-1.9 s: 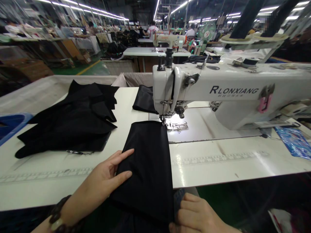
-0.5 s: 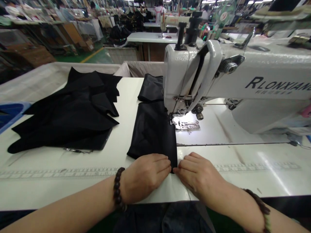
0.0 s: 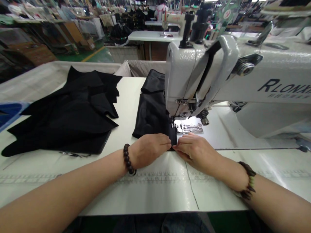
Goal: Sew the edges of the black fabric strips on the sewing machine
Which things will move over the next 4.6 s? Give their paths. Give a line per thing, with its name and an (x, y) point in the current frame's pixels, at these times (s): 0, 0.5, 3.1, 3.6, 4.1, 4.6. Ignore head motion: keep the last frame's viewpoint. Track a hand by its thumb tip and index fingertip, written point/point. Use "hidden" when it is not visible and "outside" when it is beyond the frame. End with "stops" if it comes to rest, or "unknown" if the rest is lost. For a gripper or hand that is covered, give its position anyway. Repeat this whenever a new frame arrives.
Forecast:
black fabric piece: (153, 116) (153, 107) hidden hidden hidden hidden
black fabric piece: (61, 133) (61, 133) (78, 122) (47, 121) hidden hidden
left hand: (169, 147)/(172, 146) (166, 133)/(169, 133) (39, 121)/(36, 118) outside/(1, 85) unknown
right hand: (175, 148)/(176, 153) (175, 138)/(174, 140) (177, 150)/(172, 142) (160, 170)/(152, 163) unknown

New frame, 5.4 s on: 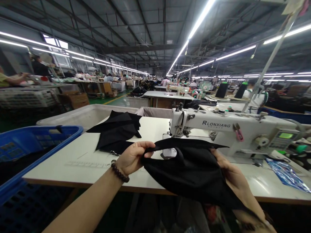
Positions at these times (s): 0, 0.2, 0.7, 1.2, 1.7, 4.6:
black fabric piece: (192, 170) (188, 170) (181, 161) (175, 178) (182, 191) (172, 178)
left hand: (148, 154)/(154, 146) (144, 155)/(152, 140) (147, 141)/(146, 123) (166, 159)/(170, 133) (160, 152)/(165, 135) (174, 145)/(175, 142)
right hand: (211, 163)/(204, 150) (207, 165)/(201, 149) (199, 168)/(198, 157) (191, 170)/(180, 160) (209, 163)/(212, 158) (173, 149)/(169, 153)

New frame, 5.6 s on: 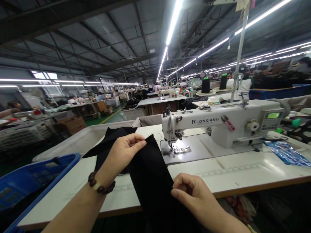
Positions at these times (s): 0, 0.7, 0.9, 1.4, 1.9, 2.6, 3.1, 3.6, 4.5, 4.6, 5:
black fabric piece: (153, 181) (166, 183) (165, 181) (165, 178) stops
left hand: (148, 142)/(147, 142) (170, 154)/(173, 154) (170, 152)/(173, 152) (170, 150)/(172, 149) (170, 149)/(172, 150) (171, 204)/(177, 202) (179, 207)/(186, 206) (182, 218)/(186, 221) (183, 220)/(188, 219) (183, 219)/(187, 217) (182, 215)/(186, 213)
right hand: (172, 191)/(177, 195) (187, 178)/(177, 176) (183, 174)/(177, 176) (181, 170)/(177, 173) (180, 169)/(177, 171) (191, 210)/(187, 211) (186, 216)/(192, 229) (190, 220)/(197, 231) (187, 219)/(194, 229) (187, 218)/(193, 229) (196, 225)/(190, 216)

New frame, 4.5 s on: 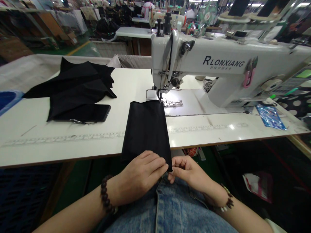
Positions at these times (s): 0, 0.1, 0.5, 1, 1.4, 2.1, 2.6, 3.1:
black fabric piece: (147, 131) (147, 132) (146, 131) (145, 129) (146, 117) (144, 98) (143, 90) (141, 86)
left hand: (163, 172)/(167, 168) (163, 172)/(168, 168) (164, 171)/(168, 167) (159, 169)/(167, 164) (161, 146)/(162, 149) (158, 118)/(158, 122) (153, 110)/(158, 110) (153, 105)/(157, 104)
right hand: (168, 170)/(171, 175) (167, 170)/(171, 175) (175, 174)/(170, 168) (177, 167)/(169, 167) (171, 148)/(168, 151) (162, 117)/(167, 123) (162, 109)/(161, 110) (163, 110)/(160, 107)

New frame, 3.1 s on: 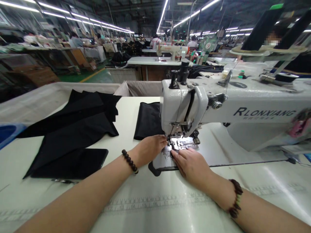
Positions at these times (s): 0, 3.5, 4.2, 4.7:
black fabric piece: (66, 142) (71, 139) (79, 156) (133, 225)
left hand: (162, 147)/(167, 144) (21, 171)/(40, 165) (69, 185)/(84, 179) (143, 181)/(149, 166)

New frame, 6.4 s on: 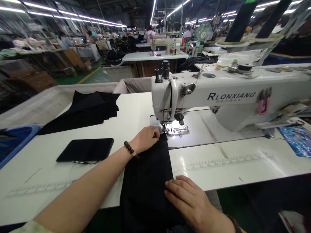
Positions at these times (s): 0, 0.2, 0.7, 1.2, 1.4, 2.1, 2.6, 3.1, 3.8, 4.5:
black fabric piece: (147, 181) (147, 180) (148, 174) (148, 175) (147, 175) (148, 177) (147, 179) (148, 177) (148, 175) (155, 170)
left hand: (156, 138)/(159, 138) (157, 138)/(160, 137) (158, 137)/(159, 139) (160, 134)/(159, 137) (159, 135)/(158, 137) (159, 135)/(159, 137) (159, 135)/(158, 138) (162, 131)/(161, 133) (161, 128)/(160, 129) (148, 205)/(153, 180)
right hand: (178, 205)/(165, 194) (178, 201)/(165, 193) (179, 198)/(166, 193) (179, 197)/(165, 193) (179, 199)/(166, 194) (179, 205)/(167, 197) (179, 205)/(167, 198) (179, 196)/(166, 187) (177, 190)/(164, 182) (186, 218)/(183, 227)

